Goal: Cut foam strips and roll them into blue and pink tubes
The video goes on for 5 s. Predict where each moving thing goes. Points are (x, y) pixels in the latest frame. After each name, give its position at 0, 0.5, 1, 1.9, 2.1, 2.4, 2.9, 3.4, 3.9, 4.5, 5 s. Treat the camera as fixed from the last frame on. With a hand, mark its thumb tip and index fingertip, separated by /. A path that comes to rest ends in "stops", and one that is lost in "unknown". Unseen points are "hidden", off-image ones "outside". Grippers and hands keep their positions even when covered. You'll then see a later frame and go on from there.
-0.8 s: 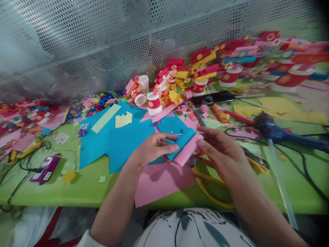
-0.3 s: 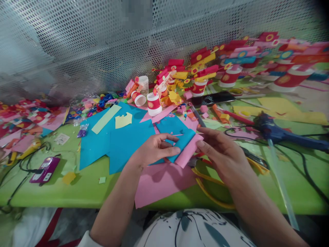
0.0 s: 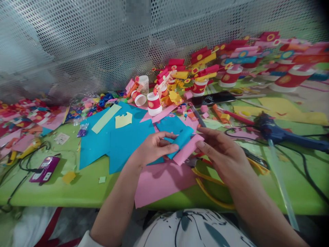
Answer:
pink foam tube: (188, 150) (188, 140) (189, 139) (198, 128) (198, 128) (188, 137) (186, 140) (186, 140) (186, 144) (193, 135) (187, 120)
blue foam tube: (180, 142) (157, 133) (164, 131) (162, 134) stops
left hand: (180, 145)/(177, 138) (164, 135)/(163, 129) (164, 129)/(164, 125) (155, 138)/(159, 123) (154, 138)/(158, 121) (177, 142)/(173, 123) (181, 144)/(181, 136) (184, 145)/(182, 136) (187, 144)/(184, 140) (168, 134)/(169, 127) (137, 120)/(134, 114)
right hand: (197, 142)/(198, 130) (201, 139)/(203, 128) (201, 139)/(201, 132) (208, 136)/(213, 130) (207, 136)/(212, 130) (198, 142)/(202, 132) (196, 143)/(196, 133) (195, 144)/(194, 134) (198, 141)/(195, 136) (201, 139)/(202, 131) (204, 137)/(207, 122)

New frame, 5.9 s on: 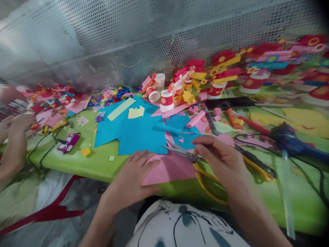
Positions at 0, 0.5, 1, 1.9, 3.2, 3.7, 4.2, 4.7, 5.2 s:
rectangular pink foam sheet: (168, 169) (158, 167) (159, 163) (153, 160) stops
irregular pink foam offcut: (172, 112) (172, 112) (172, 112) (168, 115) (141, 119) (154, 111) (164, 115) (150, 113) (166, 113)
left hand: (161, 186)/(162, 161) (146, 182)/(145, 162) (163, 154)/(164, 142) (164, 136)/(170, 138) (126, 125)/(131, 120) (139, 121)/(142, 117) (150, 124)/(153, 120) (136, 121)/(137, 117) (153, 126)/(153, 122)
right hand: (196, 144)/(194, 143) (198, 148)/(194, 146) (201, 152)/(198, 145) (212, 160)/(204, 155) (222, 158)/(217, 151) (214, 158)/(212, 153) (183, 157)/(169, 145) (191, 151)/(186, 140) (189, 149)/(193, 126)

